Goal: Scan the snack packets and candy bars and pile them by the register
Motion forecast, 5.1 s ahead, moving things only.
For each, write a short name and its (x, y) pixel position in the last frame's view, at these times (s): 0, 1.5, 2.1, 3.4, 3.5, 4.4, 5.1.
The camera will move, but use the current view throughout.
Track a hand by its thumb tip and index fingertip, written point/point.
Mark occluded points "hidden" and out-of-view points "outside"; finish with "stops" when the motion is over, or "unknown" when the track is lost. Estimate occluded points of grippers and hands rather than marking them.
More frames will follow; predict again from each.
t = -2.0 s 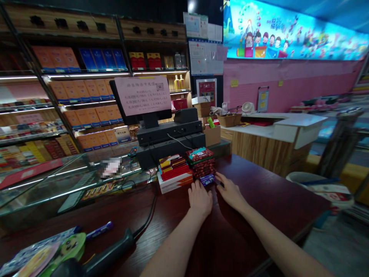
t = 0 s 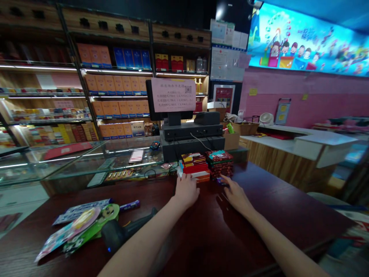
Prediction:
purple candy bar: (129, 205) (129, 205) (132, 202) (136, 190) (136, 190) (113, 184) (112, 185)
black barcode scanner: (122, 233) (122, 233) (122, 233) (122, 233) (122, 233) (123, 234) (127, 207)
left hand: (199, 188)/(197, 185) (122, 210)/(122, 204) (124, 202)/(123, 201) (124, 195)/(125, 192) (124, 195)/(125, 192) (98, 188)/(102, 185) (97, 188)/(101, 186)
right hand: (227, 188)/(221, 176) (145, 200)/(138, 196) (140, 201)/(135, 200) (144, 189)/(141, 187) (145, 189)/(142, 187) (136, 241)/(119, 220) (138, 215)/(133, 188)

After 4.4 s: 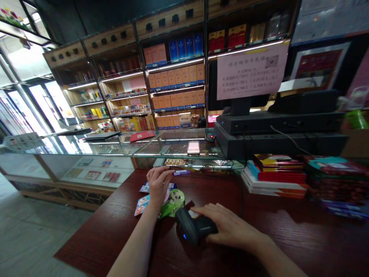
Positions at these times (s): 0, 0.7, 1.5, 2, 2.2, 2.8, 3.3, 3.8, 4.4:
purple candy bar: (180, 172) (180, 172) (181, 172) (182, 173) (184, 173) (203, 182) (210, 183) (235, 189) (284, 197)
black barcode scanner: (197, 226) (205, 203) (204, 208) (197, 223) (197, 224) (200, 221) stops
left hand: (171, 174)/(173, 171) (170, 173)/(173, 172) (171, 174)/(173, 172) (172, 174)/(174, 171) (174, 175)/(175, 172) (190, 182)/(193, 180) (197, 184)/(198, 182) (221, 192)/(223, 190) (267, 196)/(272, 194)
right hand: (210, 239)/(191, 210) (213, 215)/(204, 182) (214, 221)/(201, 186) (210, 236)/(193, 202) (210, 243)/(193, 204) (217, 191)/(216, 175) (225, 187)/(226, 173) (257, 195)/(254, 177) (315, 209)/(311, 185)

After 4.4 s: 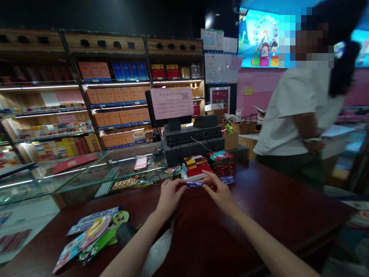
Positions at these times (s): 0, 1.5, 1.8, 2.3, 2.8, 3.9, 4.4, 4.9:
purple candy bar: (194, 184) (228, 179) stops
long blue-white snack packet: (98, 215) (98, 215) (98, 215) (98, 215) (98, 215) (98, 215) (98, 215) (108, 215)
left hand: (185, 187)/(187, 184) (228, 195)/(224, 184) (228, 195)/(225, 184) (228, 195)/(223, 184) (218, 194)/(217, 183) (149, 197)/(152, 189) (111, 206)/(116, 198) (79, 222)/(87, 215)
right hand: (205, 185)/(203, 171) (239, 184)/(235, 175) (239, 183)/(235, 174) (241, 182)/(236, 173) (236, 180)/(231, 173) (171, 189)/(167, 186) (144, 198)/(139, 196) (126, 204)/(117, 207)

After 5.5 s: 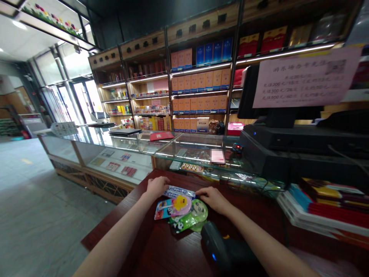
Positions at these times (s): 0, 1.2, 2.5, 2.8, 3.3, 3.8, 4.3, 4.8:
black barcode scanner: (226, 251) (226, 251) (226, 251) (226, 251) (227, 247) (241, 227) (244, 229) (243, 231)
long blue-white snack packet: (182, 191) (232, 191) (225, 198) (222, 194) (214, 186) stops
left hand: (166, 187)/(169, 183) (214, 184)/(215, 184) (213, 196)/(216, 188) (209, 193)/(213, 186) (202, 187)/(205, 180) stops
right hand: (202, 197)/(193, 196) (265, 201)/(261, 202) (252, 210)/(247, 198) (257, 210)/(251, 196) (245, 270)/(226, 229) (256, 243)/(245, 211) (258, 245)/(250, 206) (257, 247)/(249, 207)

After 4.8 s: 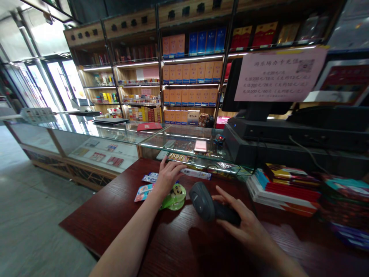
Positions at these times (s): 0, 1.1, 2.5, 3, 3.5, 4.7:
black barcode scanner: (212, 206) (203, 225) stops
long blue-white snack packet: (195, 174) (206, 179) (217, 184) (216, 186) (221, 192) (285, 222)
left hand: (184, 173)/(186, 167) (191, 175)/(194, 171) (197, 178)/(198, 172) (198, 187)/(200, 176) (202, 186)/(205, 177) (253, 213)/(268, 208)
right hand: (220, 217)/(218, 187) (232, 197)/(233, 180) (242, 192)/(240, 192) (247, 198)/(242, 198) (248, 210)/(242, 200) (334, 250)/(321, 244)

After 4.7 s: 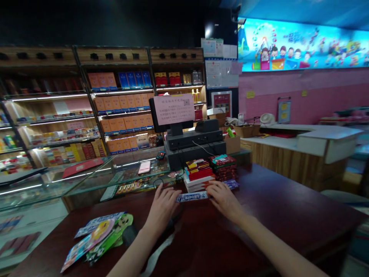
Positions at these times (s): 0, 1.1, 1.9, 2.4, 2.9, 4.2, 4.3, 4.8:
long blue-white snack packet: (193, 196) (208, 193) (206, 190) (205, 190) (195, 192) stops
long blue-white snack packet: (104, 219) (104, 219) (104, 219) (104, 219) (104, 219) (104, 219) (113, 215) (139, 204)
left hand: (176, 202)/(182, 193) (194, 197)/(197, 197) (194, 196)/(195, 195) (192, 195)/(194, 194) (174, 193)/(177, 192) (113, 205)/(113, 209) (115, 204)/(115, 209) (140, 197)/(142, 194)
right hand: (213, 198)/(208, 198) (223, 189)/(219, 193) (220, 190)/(217, 191) (219, 190)/(214, 190) (204, 193)/(198, 193) (155, 202)/(150, 205) (155, 202)/(150, 205) (159, 200)/(153, 200)

